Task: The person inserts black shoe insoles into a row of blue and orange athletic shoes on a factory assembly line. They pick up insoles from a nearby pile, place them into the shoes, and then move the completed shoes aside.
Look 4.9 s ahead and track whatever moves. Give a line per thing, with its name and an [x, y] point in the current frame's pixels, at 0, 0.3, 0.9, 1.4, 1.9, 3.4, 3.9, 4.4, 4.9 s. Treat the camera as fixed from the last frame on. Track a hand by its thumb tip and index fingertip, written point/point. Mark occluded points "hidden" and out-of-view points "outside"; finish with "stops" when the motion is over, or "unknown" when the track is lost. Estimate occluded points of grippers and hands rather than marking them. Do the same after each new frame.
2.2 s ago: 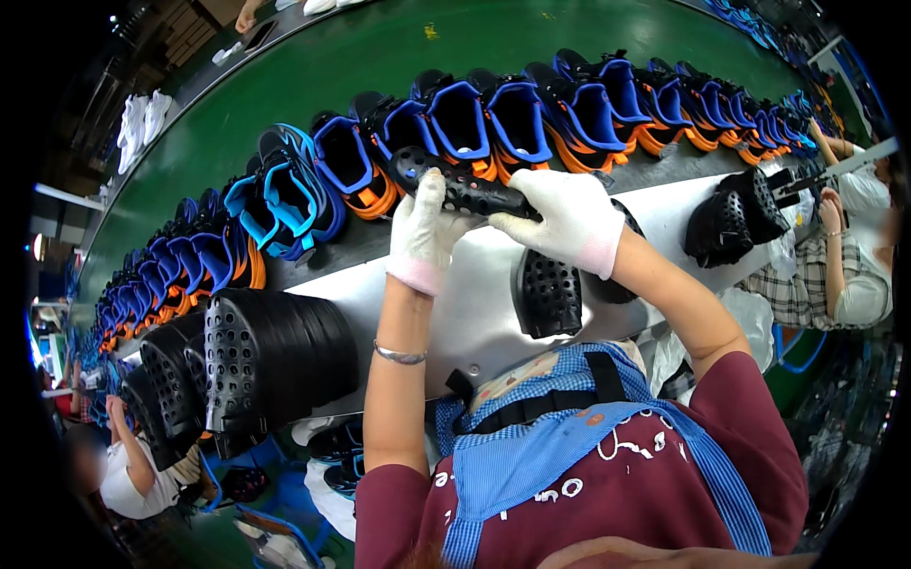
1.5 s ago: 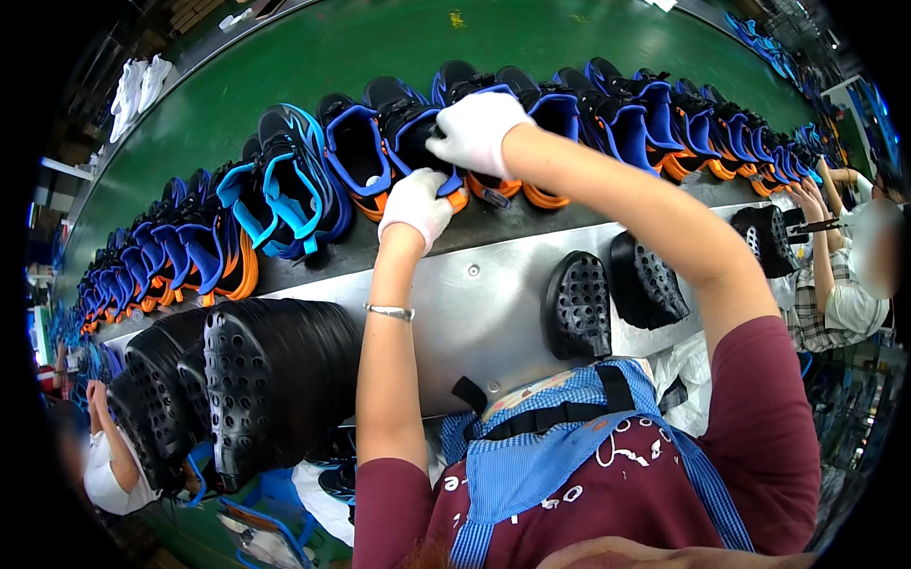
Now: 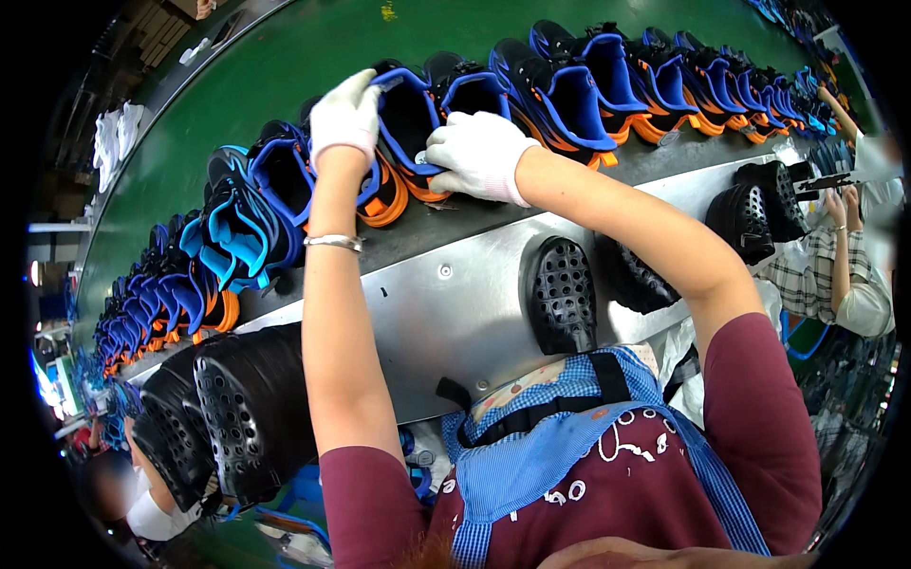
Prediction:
black perforated shoe insert: [562, 292] [562, 292] [586, 294] [497, 272] [464, 152] hidden hidden hidden hidden
black perforated shoe insert: [643, 276] [643, 276] [643, 276] [643, 276] [643, 276] [643, 276] [672, 249] [674, 250] [668, 246]
blue and orange athletic shoe: [408, 125] [408, 125] [408, 125] [408, 125] [408, 125] [399, 134] [375, 146] stops
left hand: [381, 86]/[371, 71] [370, 78]/[364, 77] [436, 194]/[418, 173] [456, 242]/[484, 204] [423, 179]/[415, 161] [444, 173]/[430, 183] [457, 193]/[441, 155] [516, 218]/[509, 183] [568, 240]/[571, 216]
right hand: [440, 187]/[438, 158] [469, 212]/[458, 174] [595, 354]/[606, 305] [560, 340]/[553, 269] [491, 178]/[525, 165] [447, 157]/[452, 144] [676, 289]/[680, 247] [671, 287]/[680, 259] [667, 285]/[671, 244]

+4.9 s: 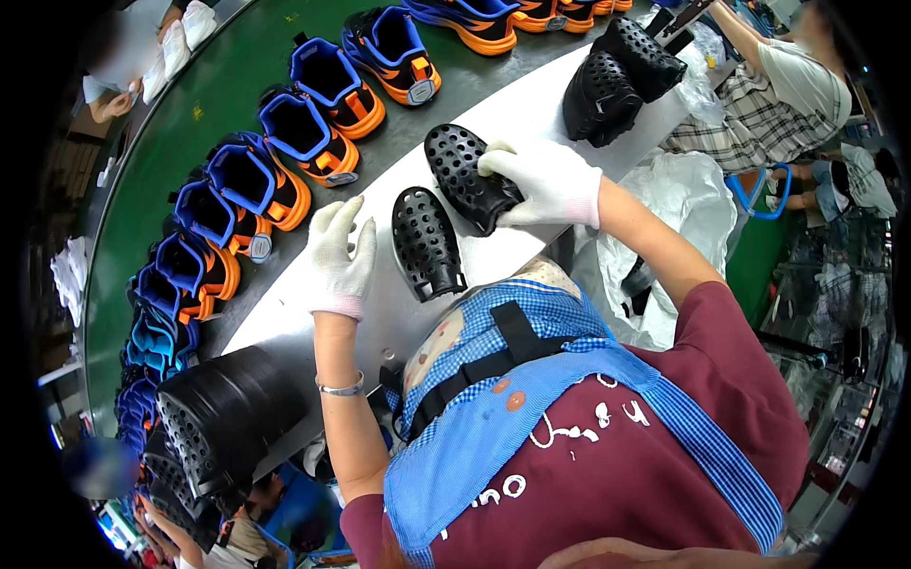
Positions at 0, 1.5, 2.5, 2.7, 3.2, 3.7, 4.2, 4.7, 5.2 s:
black perforated shoe insert: [470, 175] [200, 201] hidden hidden hidden hidden hidden hidden hidden
black perforated shoe insert: [427, 242] [427, 242] [427, 242] [427, 242] [427, 242] [427, 242] [427, 242] [439, 223] [376, 231]
blue and orange athletic shoe: [256, 181] [243, 189] [244, 190] [242, 193] [243, 200] [221, 214] stops
blue and orange athletic shoe: [306, 135] [306, 135] [306, 135] [306, 135] [306, 135] [306, 135] [278, 159] [277, 167] [277, 167]
left hand: [366, 223]/[360, 199] [282, 205]/[271, 196] [288, 205]/[286, 217] [285, 211]/[288, 223] [278, 222]/[275, 235] [288, 196]/[265, 185] [315, 175]/[296, 176] [309, 219]/[281, 205] [329, 206]/[359, 178]
right hand: [508, 215]/[488, 169] [228, 176]/[265, 148] [256, 187]/[249, 184] [263, 192]/[256, 189] [287, 184]/[291, 171] [621, 107]/[660, 91] [649, 108]/[677, 95] [469, 275]/[454, 232] [443, 286]/[401, 223]

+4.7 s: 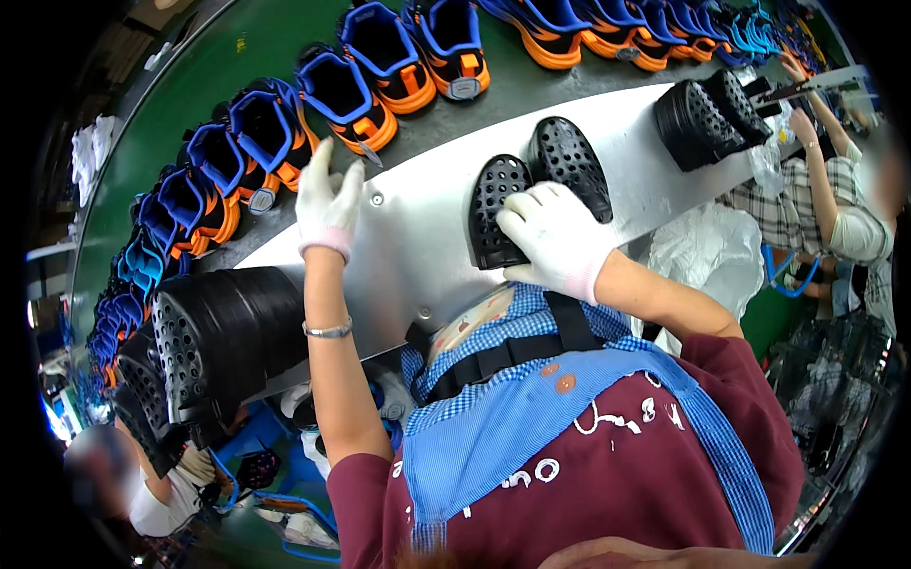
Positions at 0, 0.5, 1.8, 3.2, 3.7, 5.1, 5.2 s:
black perforated shoe insert: [501, 211] [452, 203] [338, 88] hidden hidden hidden hidden
black perforated shoe insert: [572, 165] [572, 165] [572, 165] [572, 165] [598, 174] [407, 123] [402, 116]
blue and orange athletic shoe: [343, 100] [343, 100] [342, 108] [313, 91] [296, 110] stops
blue and orange athletic shoe: [387, 57] [387, 57] [387, 57] [387, 57] [368, 61] [351, 59] [351, 59]
left hand: [361, 164]/[333, 140] [404, 160]/[441, 140] [296, 59]/[301, 73] [362, 138]/[354, 155] [385, 91]/[361, 77] [408, 124]/[410, 109] [398, 120]/[405, 107]
right hand: [514, 272]/[513, 224] [505, 284]/[487, 207] [339, 80]/[379, 63] [333, 109]/[351, 100] [617, 225]/[625, 178] [443, 165]/[474, 129] [431, 156]/[466, 128]

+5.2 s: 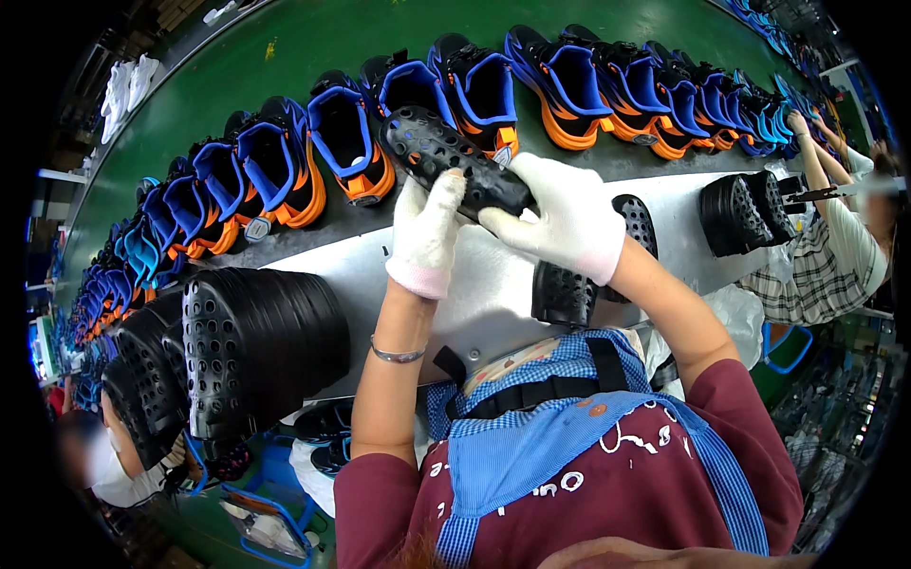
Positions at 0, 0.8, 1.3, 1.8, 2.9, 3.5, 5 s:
black perforated shoe insert: [453, 164] [397, 110] hidden hidden hidden hidden hidden
black perforated shoe insert: [564, 294] [564, 294] [564, 294] [580, 264] [537, 246] [531, 156] hidden
blue and orange athletic shoe: [408, 92] [397, 108] [399, 108] [395, 121] [379, 130] stops
blue and orange athletic shoe: [477, 95] [477, 95] [477, 95] [477, 95] [477, 95] [477, 95] [447, 120]
left hand: [453, 172]/[457, 155] [451, 170]/[440, 167] [457, 169]/[433, 178] [396, 158]/[379, 130] [517, 208]/[539, 194] [453, 118]/[437, 96] [503, 183]/[481, 188]
right hand: [483, 218]/[519, 193] [409, 121]/[417, 116] [392, 117]/[398, 112] [593, 286]/[597, 242] [587, 313]/[587, 254] [563, 195]/[570, 174] [466, 133]/[458, 129]

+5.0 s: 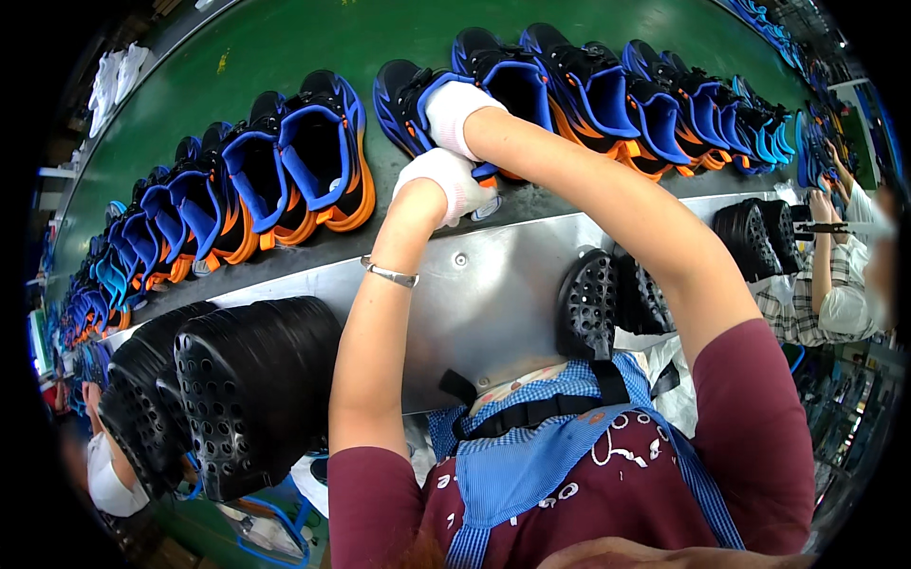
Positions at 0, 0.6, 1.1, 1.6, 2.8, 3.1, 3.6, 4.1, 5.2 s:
black perforated shoe insert: [646, 296] [646, 296] [646, 296] [662, 272] [591, 267] [557, 215] [528, 124] hidden hidden
blue and orange athletic shoe: [426, 121] [418, 122] [402, 133] [400, 153] stops
blue and orange athletic shoe: [511, 88] [511, 88] [511, 88] [511, 88] [511, 88] [511, 88] [476, 95] [471, 100] [468, 103]
left hand: [492, 195]/[466, 198] [482, 199]/[457, 195] [430, 178]/[405, 157] [493, 209]/[492, 173] [584, 261]/[584, 215] [545, 217]/[546, 203] [502, 159]/[494, 138] [522, 172]/[501, 174] [491, 162]/[472, 168]
right hand: [449, 132]/[440, 126] [433, 124]/[429, 122] [648, 283]/[655, 246] [654, 314]/[672, 288] [614, 332]/[624, 264] [577, 271]/[603, 245] [556, 129]/[585, 122] [480, 122]/[480, 111] [463, 109]/[463, 98]

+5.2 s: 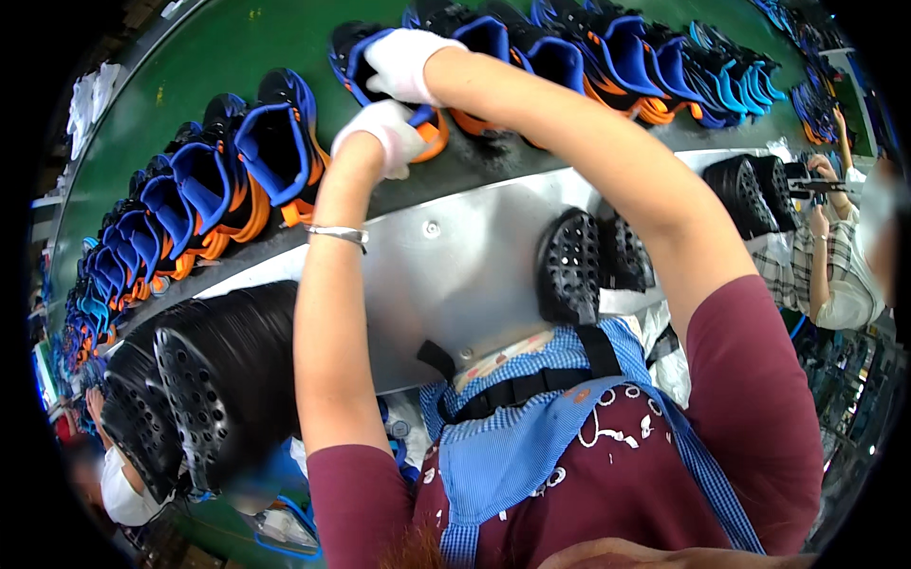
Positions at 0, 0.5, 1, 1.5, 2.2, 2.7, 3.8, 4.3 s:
black perforated shoe insert: [571, 266] [567, 259] [561, 286] [489, 202] [448, 54] hidden hidden hidden
blue and orange athletic shoe: [382, 80] [327, 123] stops
blue and orange athletic shoe: [474, 40] [474, 40] [474, 40] [474, 40] [444, 88] [413, 66] [419, 72] [426, 89]
left hand: [421, 137]/[406, 146] [381, 169]/[365, 129] [526, 227]/[550, 220] [465, 163]/[459, 142] [413, 28]/[412, 9] [442, 108]/[429, 91] [453, 130]/[428, 122] [468, 166]/[462, 120]
right hand: [380, 86]/[382, 75] [578, 317]/[583, 269] [592, 353]/[601, 291] [528, 261]/[536, 215] [467, 63]/[501, 51] [401, 75]/[403, 67] [430, 95]/[439, 90] [646, 273]/[656, 232]

